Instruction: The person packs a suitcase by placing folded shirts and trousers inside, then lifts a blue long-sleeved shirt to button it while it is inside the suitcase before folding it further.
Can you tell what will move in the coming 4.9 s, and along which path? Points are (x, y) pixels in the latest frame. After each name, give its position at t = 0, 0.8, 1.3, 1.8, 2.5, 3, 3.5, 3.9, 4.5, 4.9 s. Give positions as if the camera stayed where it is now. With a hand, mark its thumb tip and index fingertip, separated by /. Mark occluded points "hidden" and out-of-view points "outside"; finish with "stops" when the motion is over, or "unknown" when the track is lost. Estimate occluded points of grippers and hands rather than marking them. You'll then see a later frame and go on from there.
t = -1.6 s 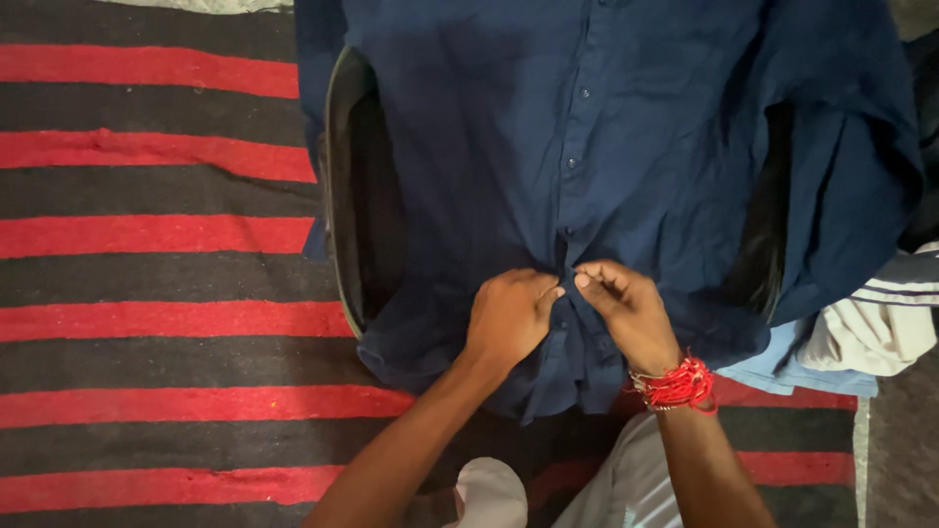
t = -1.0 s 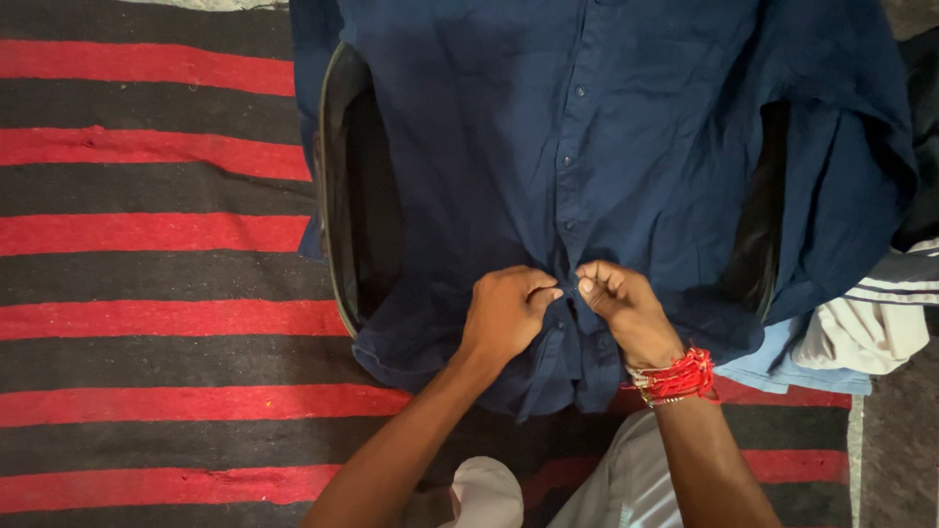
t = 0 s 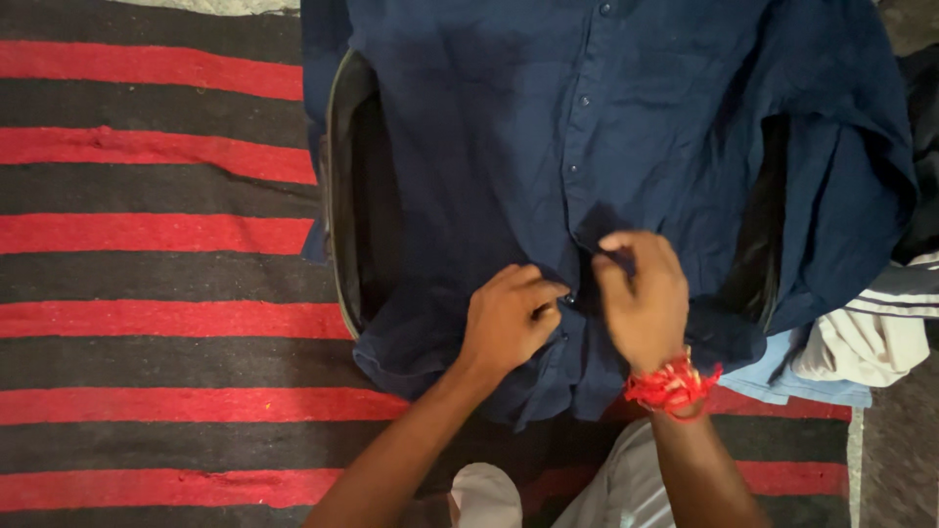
navy blue long-sleeved shirt: (587, 158) (586, 168) (582, 172) (574, 176) (576, 177) (574, 177) (578, 180) (567, 184) (575, 187) (575, 184)
left hand: (552, 307)/(563, 289) (578, 260)/(577, 228) (568, 252)/(562, 235) (560, 259)/(554, 253) (562, 260)/(554, 252) (558, 266)/(551, 262) (554, 277)/(545, 271) (543, 235)/(538, 203) (563, 224)/(558, 212) (559, 223)/(557, 215)
right hand: (607, 265)/(611, 248) (583, 250)/(585, 244) (581, 249)/(580, 246) (576, 252)/(568, 252) (585, 245)/(575, 252) (607, 236)/(633, 231) (576, 199)/(586, 199) (555, 220)/(560, 217) (581, 214)/(570, 213) (578, 213)/(569, 215)

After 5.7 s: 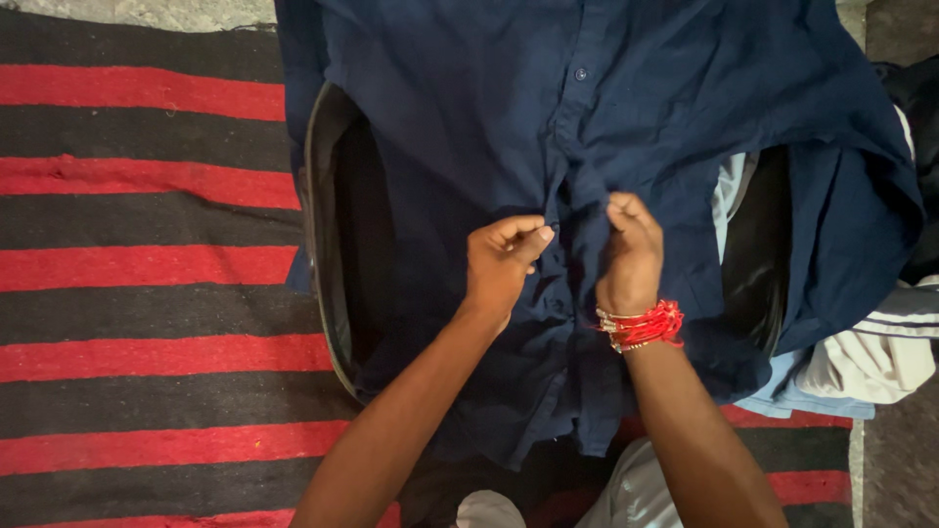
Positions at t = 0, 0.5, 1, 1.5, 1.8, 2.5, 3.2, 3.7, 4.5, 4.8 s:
navy blue long-sleeved shirt: (575, 194) (574, 198) (579, 214) (582, 211) (578, 214) (574, 218) (586, 224) (576, 227) (570, 234) (564, 237)
left hand: (551, 231)/(550, 223) (556, 241)/(560, 222) (573, 213)/(560, 188) (565, 197)/(563, 193) (565, 197)/(562, 192) (561, 202)/(562, 195) (563, 218)/(558, 217) (559, 196)/(549, 184) (549, 206)/(551, 211) (550, 209)/(553, 212)
right hand: (612, 210)/(604, 205) (575, 186)/(601, 166) (578, 197)/(583, 190) (586, 190)/(583, 194) (583, 192)/(582, 196) (593, 188)/(587, 192) (590, 128)/(602, 134) (567, 207)/(573, 202) (569, 210)/(563, 207) (564, 213)/(565, 210)

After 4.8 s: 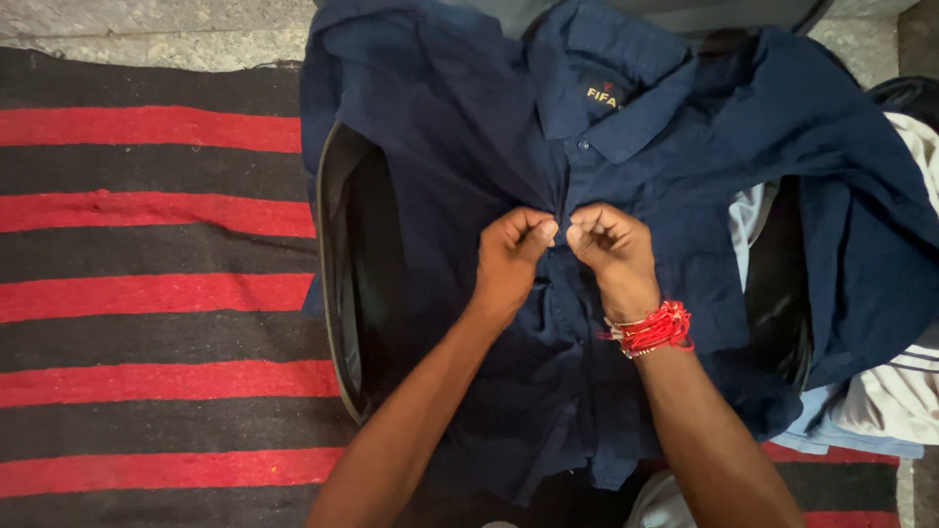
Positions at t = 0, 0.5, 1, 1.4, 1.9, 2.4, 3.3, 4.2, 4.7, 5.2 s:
navy blue long-sleeved shirt: (569, 252) (569, 257) (574, 264) (575, 274) (570, 274) (564, 277) stops
left hand: (555, 225)/(559, 228) (557, 226)/(563, 228) (549, 254)/(547, 252) (557, 282)/(549, 276) (553, 222)/(545, 197) (549, 237)/(550, 212) (543, 236)/(546, 214) (542, 225)/(534, 213) stops
right hand: (569, 228)/(570, 226) (568, 226)/(567, 231) (609, 212)/(623, 213) (570, 209)/(590, 202) (568, 219)/(573, 217) (572, 217)/(565, 223) (563, 216)/(562, 220) (563, 218)/(557, 226) (556, 224)/(556, 222) (566, 221)/(555, 219)

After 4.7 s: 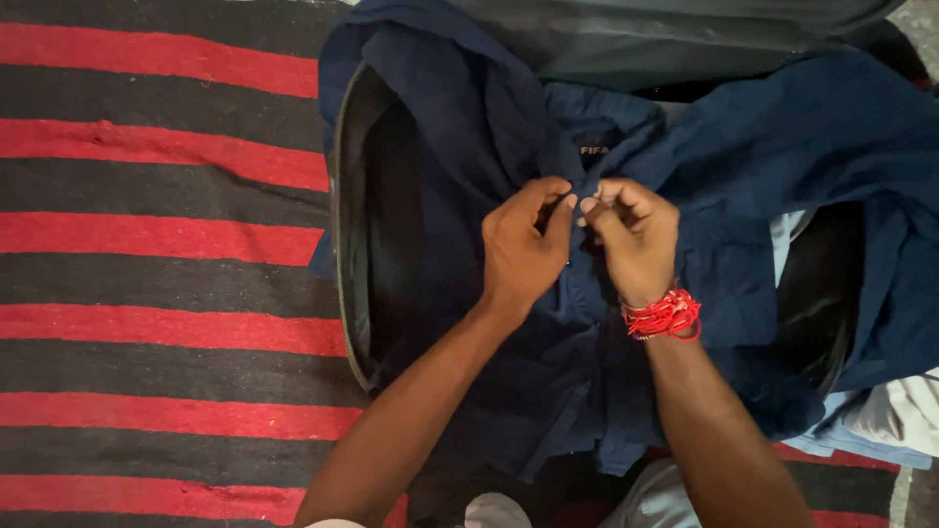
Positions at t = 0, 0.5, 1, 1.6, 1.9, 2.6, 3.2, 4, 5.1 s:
navy blue long-sleeved shirt: (584, 261) (585, 260) (584, 260) (587, 266) (587, 266) (587, 261) (570, 242) (556, 217) (593, 218)
left hand: (569, 197)/(565, 183) (571, 200)/(567, 185) (571, 204)/(572, 190) (578, 209)/(586, 200) (575, 210)/(585, 202) (565, 205)/(568, 195) (274, 144)/(257, 128) (253, 227)/(255, 224) (501, 256)/(507, 247)
right hand: (586, 200)/(586, 198) (597, 197)/(585, 194) (600, 204)/(590, 199) (600, 212)/(600, 212) (597, 212)/(597, 210) (611, 192)/(609, 190) (677, 165)/(664, 168) (640, 170)/(654, 164) (523, 255)/(526, 248)

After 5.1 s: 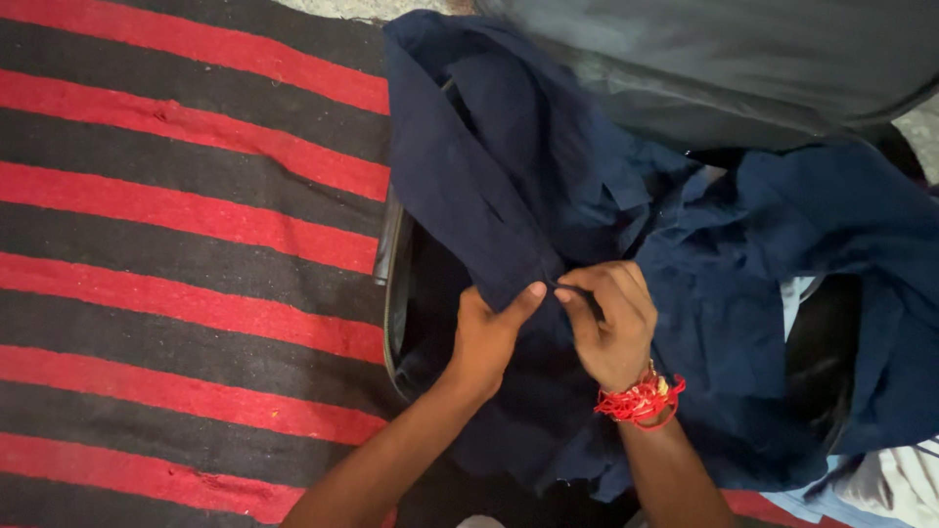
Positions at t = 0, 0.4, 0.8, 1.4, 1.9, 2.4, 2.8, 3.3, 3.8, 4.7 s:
navy blue long-sleeved shirt: (631, 264) (626, 264) (620, 268) (625, 266) (640, 274) (636, 293) (667, 312) (634, 304) (619, 296) (608, 293)
left hand: (538, 287)/(543, 280) (539, 284)/(544, 285) (537, 288)/(539, 298) (541, 291)/(545, 289) (527, 281)/(509, 253) (501, 280)/(462, 241) (523, 285)/(474, 249) (610, 378)/(603, 324) (586, 350)/(587, 339) (571, 341)/(569, 335)
right hand: (562, 288)/(568, 281) (561, 287)/(564, 286) (560, 286)/(557, 282) (564, 286)/(557, 291) (615, 280)/(608, 272) (797, 472)/(830, 457) (920, 496)/(918, 486) (651, 336)/(656, 342) (627, 335)/(634, 345) (584, 360)/(600, 343)

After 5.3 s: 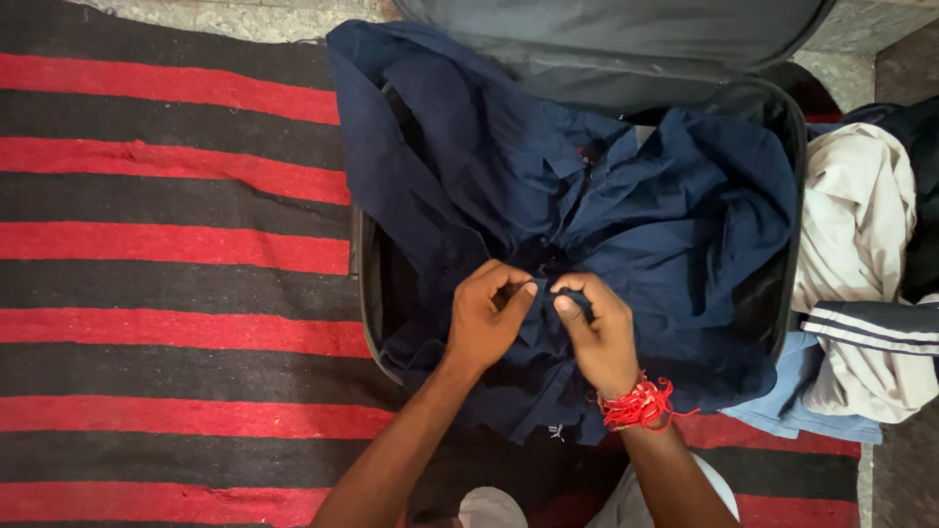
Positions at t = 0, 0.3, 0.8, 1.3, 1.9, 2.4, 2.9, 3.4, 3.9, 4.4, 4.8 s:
navy blue long-sleeved shirt: (558, 242) (557, 242) (571, 244) (570, 250) (732, 235) outside outside outside outside outside (938, 64)
left hand: (531, 286)/(529, 285) (525, 293)/(524, 290) (577, 294)/(567, 285) (481, 140)/(478, 134) outside unknown
right hand: (556, 297)/(559, 289) (577, 291)/(582, 308) (674, 280)/(673, 266) (690, 204)/(678, 177) outside unknown

